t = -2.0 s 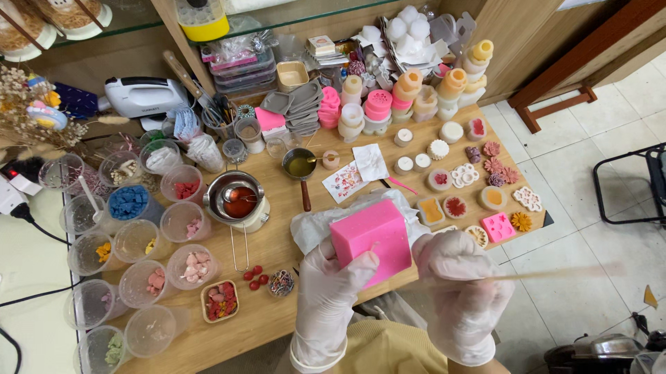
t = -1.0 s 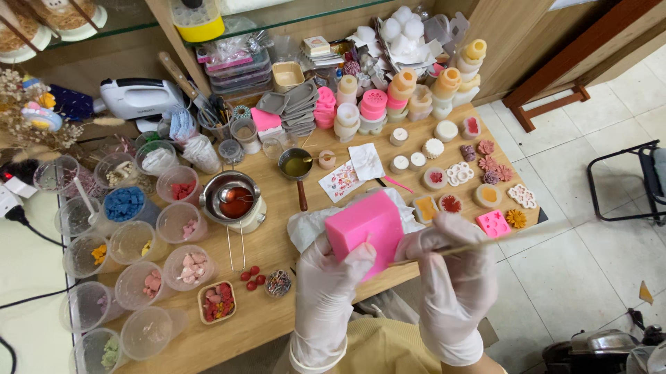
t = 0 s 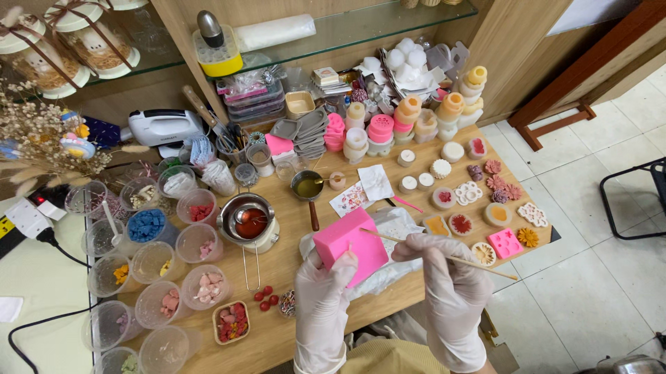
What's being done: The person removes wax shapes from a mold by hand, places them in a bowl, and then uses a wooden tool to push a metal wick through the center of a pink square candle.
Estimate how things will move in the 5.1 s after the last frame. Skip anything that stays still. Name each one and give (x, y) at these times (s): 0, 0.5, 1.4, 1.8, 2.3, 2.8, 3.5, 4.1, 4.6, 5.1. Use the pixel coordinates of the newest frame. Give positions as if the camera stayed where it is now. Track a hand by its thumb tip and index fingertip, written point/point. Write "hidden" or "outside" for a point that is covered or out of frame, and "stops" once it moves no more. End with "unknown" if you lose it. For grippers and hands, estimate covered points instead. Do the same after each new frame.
pink square silicone mold: (351, 245) (360, 248) (362, 249) (365, 249) (364, 251) (368, 254) (362, 246) (365, 240) (341, 232) (340, 243)
thin wooden stick: (439, 253) (458, 284) (462, 291) (459, 299) (452, 305) (453, 288) (444, 255) (475, 241) (419, 241) (401, 269)
left hand: (352, 260)/(344, 243) (362, 264)/(357, 246) (369, 268)/(361, 246) (371, 271)/(363, 247) (379, 278)/(365, 244) (380, 275)/(367, 240) (372, 257)/(361, 229) (351, 242)/(355, 227) (307, 240)/(330, 224) (312, 239)/(327, 240)
right hand: (436, 250)/(416, 242) (396, 269)/(400, 262) (399, 271)/(409, 268) (392, 269)/(402, 262) (384, 271)/(389, 260) (385, 269)/(388, 259) (411, 250)/(391, 240) (441, 235)/(412, 238) (404, 240)/(387, 234) (375, 258)/(371, 254)

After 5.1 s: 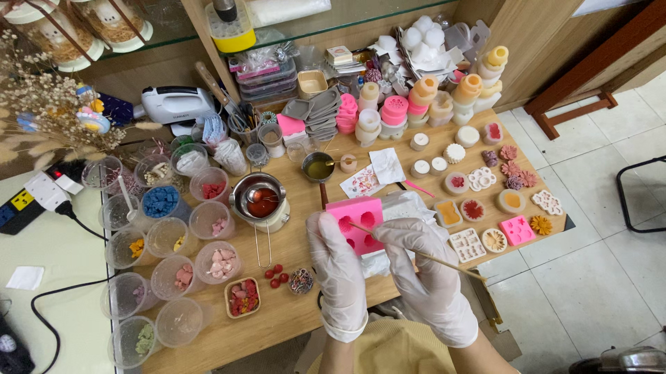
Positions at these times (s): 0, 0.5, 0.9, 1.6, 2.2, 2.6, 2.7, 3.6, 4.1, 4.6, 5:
pink square silicone mold: (356, 225) (360, 233) (361, 234) (366, 238) (368, 237) (365, 218) (370, 219) (402, 229) (407, 222) (381, 212) (304, 215)
thin wooden stick: (418, 252) (417, 241) (420, 228) (425, 228) (420, 231) (420, 260) (427, 256) (467, 246) (475, 239) (462, 247) (511, 217)
left hand: (328, 220)/(342, 222) (337, 221)/(349, 224) (335, 218)/(348, 225) (340, 216)/(350, 230) (336, 222)/(349, 233) (334, 220)/(347, 214) (344, 223)/(353, 214) (435, 256)/(385, 226) (438, 254)/(392, 218) (353, 216)/(375, 198) (279, 223)/(299, 201)
right hand: (392, 240)/(388, 236) (382, 230)/(376, 225) (385, 227)/(380, 225) (392, 230)/(384, 231) (417, 234)/(402, 239) (377, 247)/(412, 254) (376, 241)/(412, 253) (415, 256)/(456, 253) (424, 243)/(459, 247) (405, 223)/(446, 243) (469, 189)/(496, 209)

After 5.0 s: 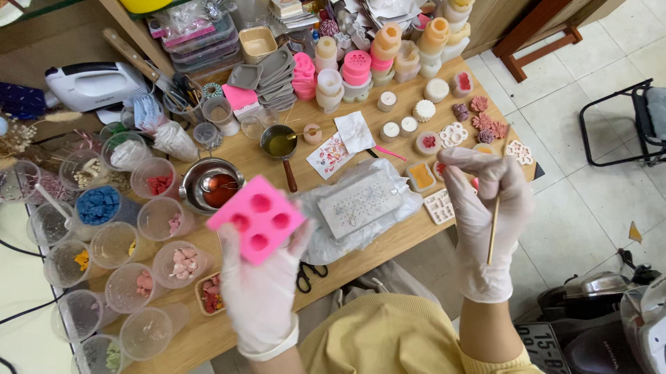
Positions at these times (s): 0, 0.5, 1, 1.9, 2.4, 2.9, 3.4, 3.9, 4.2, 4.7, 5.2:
pink square silicone mold: (256, 219) (305, 238) (355, 214) (351, 199) (351, 199) (351, 199) (351, 199) (351, 199) (350, 202) (353, 200) (327, 186)
thin wooden stick: (497, 197) (408, 157) (350, 150) (382, 152) (408, 217) (412, 240) (416, 244) (427, 231) (446, 210) (454, 209) (414, 209)
short white candle wick: hidden hidden hidden (326, 165) (336, 184) (347, 205) (360, 230) hidden hidden hidden (368, 183)
left hand: (226, 232)/(250, 197) (287, 235)/(289, 232) (350, 213)/(329, 205) (340, 189)/(331, 166) (359, 229)/(355, 221) (348, 230)/(348, 224) (345, 221)/(350, 215) (325, 211)/(334, 187) (356, 231)/(340, 200) (368, 211)/(351, 193) (294, 168)/(326, 162)
right hand: (448, 166)/(480, 189) (383, 154)/(390, 147) (339, 146)/(335, 142) (354, 175)/(378, 160) (364, 232)/(400, 221) (360, 242)/(404, 244) (360, 245)/(404, 246) (379, 226)/(416, 231) (404, 205)/(434, 209) (416, 203)/(441, 208) (373, 202)/(398, 208)

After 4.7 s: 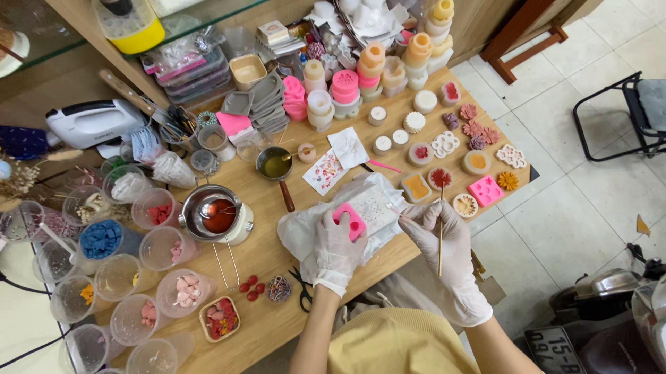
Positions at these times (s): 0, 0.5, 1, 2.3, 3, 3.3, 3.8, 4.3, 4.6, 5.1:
pink square silicone mold: (349, 221) (319, 212) (327, 216) (335, 239) (354, 244) (354, 242) (342, 238) (348, 248) stops
thin wooden stick: (441, 229) (400, 234) (420, 267) (393, 326) (410, 334) (410, 324) (459, 297) (450, 314) (456, 315) (449, 321)
short white candle wick: hidden (354, 212) (358, 237) (329, 271) (343, 278) (338, 274) (337, 255) (345, 272) (345, 265) (341, 260)
left hand: (363, 232)/(345, 215) (284, 201)/(315, 191) (316, 249)/(316, 215) (334, 276)/(327, 234) (357, 285)/(343, 236) (357, 273)/(347, 234) (344, 259)/(332, 228) (351, 276)/(338, 242) (352, 274)/(338, 240) (348, 271)/(335, 240)
right hand: (405, 225)/(429, 229) (361, 229)/(385, 234) (364, 253)/(389, 255) (341, 291)/(341, 274) (351, 299)/(359, 280) (361, 297)/(351, 277) (439, 274)/(418, 255) (388, 306)/(385, 287) (392, 298)/(387, 282) (380, 293)/(378, 285)

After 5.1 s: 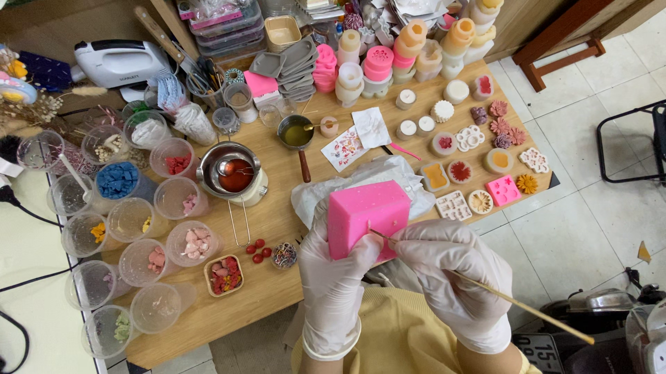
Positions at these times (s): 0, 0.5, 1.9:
thin wooden stick: (482, 287) (470, 281) (460, 290)
right hand: (413, 255)/(410, 248) (406, 245)/(408, 239) (387, 250)/(396, 239)

